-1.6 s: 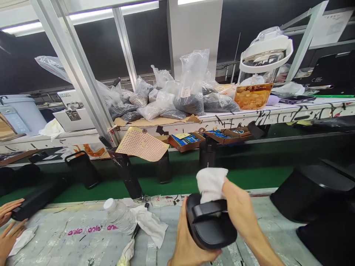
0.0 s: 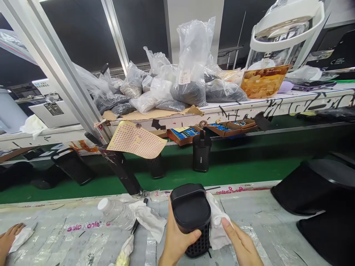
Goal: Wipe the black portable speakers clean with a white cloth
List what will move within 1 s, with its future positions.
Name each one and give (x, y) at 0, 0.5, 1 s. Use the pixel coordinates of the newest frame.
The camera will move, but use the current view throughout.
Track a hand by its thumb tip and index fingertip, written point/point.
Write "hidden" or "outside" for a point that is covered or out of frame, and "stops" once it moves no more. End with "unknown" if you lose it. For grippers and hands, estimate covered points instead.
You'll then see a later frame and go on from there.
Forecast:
black portable speaker: (192, 219) (188, 209) (196, 213)
white wiping cloth: (219, 222) (206, 199) (210, 186)
left hand: (199, 229)/(176, 194) (190, 194)/(174, 174) (204, 222)/(174, 195)
right hand: (221, 217)/(208, 211) (207, 193)/(199, 189) (208, 190)/(202, 186)

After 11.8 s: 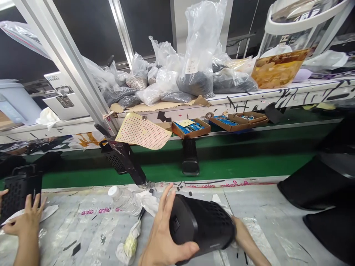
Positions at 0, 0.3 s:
black portable speaker: (202, 225) (206, 233)
left hand: (196, 245)/(175, 192) outside/(188, 198)
right hand: (226, 212)/(227, 217) (241, 195)/(233, 198)

